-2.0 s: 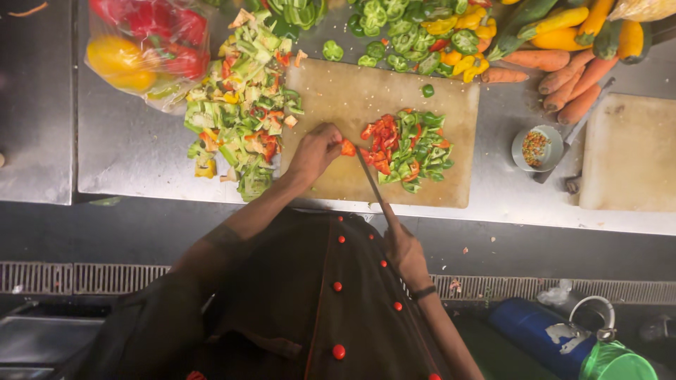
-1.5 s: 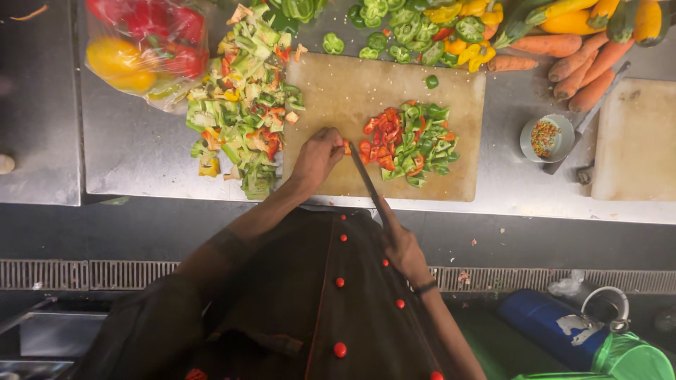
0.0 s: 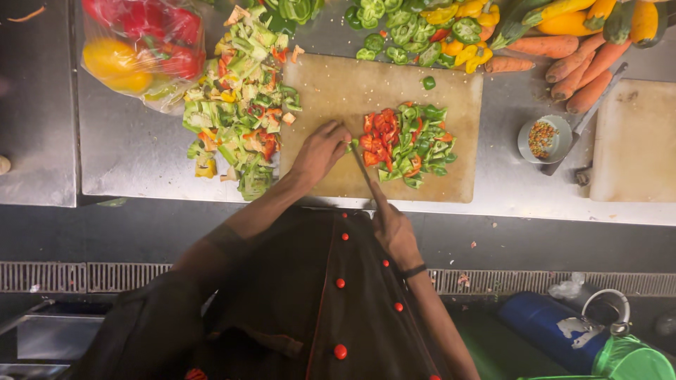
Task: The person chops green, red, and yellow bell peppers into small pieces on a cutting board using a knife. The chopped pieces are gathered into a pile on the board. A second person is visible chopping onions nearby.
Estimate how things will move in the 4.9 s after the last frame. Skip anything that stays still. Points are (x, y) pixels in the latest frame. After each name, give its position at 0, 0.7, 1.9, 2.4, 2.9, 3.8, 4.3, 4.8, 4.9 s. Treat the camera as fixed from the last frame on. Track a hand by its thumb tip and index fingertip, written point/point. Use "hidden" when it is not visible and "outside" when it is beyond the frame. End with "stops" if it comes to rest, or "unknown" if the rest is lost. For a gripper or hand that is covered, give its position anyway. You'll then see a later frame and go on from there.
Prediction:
long kitchen knife: (369, 182) (365, 196) (481, 173) (404, 145) (370, 191) (352, 178) (383, 187) (375, 160) (375, 168)
green bell pepper slice: (351, 145) (338, 159) hidden hidden hidden hidden hidden hidden hidden
yellow bell pepper piece: hidden hidden hidden (371, 125) (347, 151) (350, 153) (358, 152) (353, 145) (353, 144)
left hand: (345, 145)/(345, 139) (333, 164)/(331, 154) (471, 10)/(485, 2) (367, 127)/(365, 110) (339, 156)/(335, 141) (326, 165)/(324, 160) (347, 150)/(349, 133) (344, 142)/(340, 137) (344, 141)/(341, 136)
right hand: (378, 221)/(379, 182) (384, 246)/(383, 206) (447, 214)/(487, 192) (400, 203)/(416, 162) (388, 245)/(387, 204) (373, 230)/(367, 192) (387, 237)/(397, 200) (379, 215)/(386, 175) (382, 219)/(387, 178)

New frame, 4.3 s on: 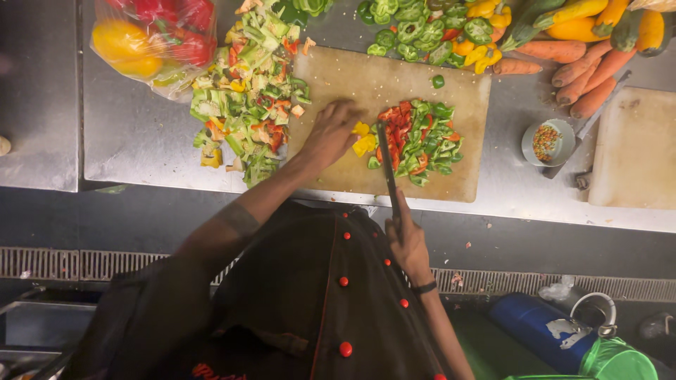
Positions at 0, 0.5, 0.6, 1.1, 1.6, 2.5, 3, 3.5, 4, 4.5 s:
long kitchen knife: (389, 174) (383, 146) (381, 155) (376, 157) (371, 149) (434, 158) (486, 148) (490, 151) (371, 144) (371, 165)
yellow bell pepper piece: (363, 138) (360, 131) (359, 130) (357, 134) (357, 132) (384, 139) (400, 143) stops
green bell pepper slice: hidden hidden hidden hidden hidden hidden hidden (393, 44) (362, 148) (355, 152)
left hand: (354, 136)/(357, 118) (351, 127)/(348, 122) (351, 126)/(348, 121) (350, 124)/(346, 119) (347, 123)/(347, 115) (409, 147)/(398, 110) (422, 45)/(425, 16) (402, 66)/(396, 37) (357, 144)/(355, 137) (346, 151)/(338, 146)
right hand: (390, 225)/(402, 188) (383, 202)/(393, 162) (385, 206)/(393, 165) (386, 207)/(389, 164) (383, 204)/(386, 162) (421, 210)/(446, 172) (455, 198)/(494, 167) (457, 199)/(498, 168) (381, 200)/(385, 160) (380, 224)/(385, 182)

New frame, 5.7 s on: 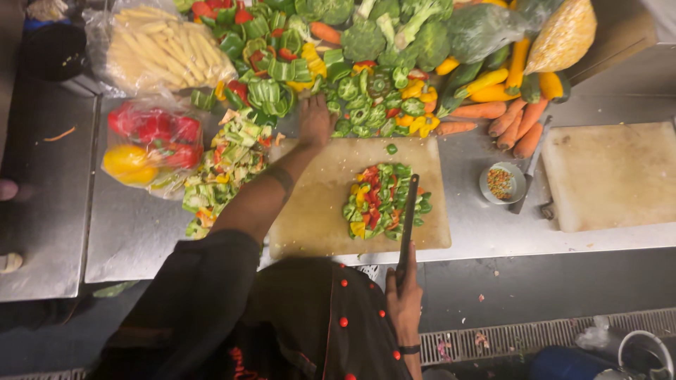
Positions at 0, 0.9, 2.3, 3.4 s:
long kitchen knife: (408, 227) (331, 240) (400, 232) (331, 249)
green bell pepper slice: (338, 134) (338, 134) (338, 134) (322, 224)
left hand: (337, 116)/(326, 94) (316, 229)/(315, 218) (352, 182)/(342, 158) (309, 228)/(307, 222)
right hand: (391, 271)/(416, 243) (348, 283)/(343, 246) (388, 282)/(410, 251) (354, 298)/(345, 256)

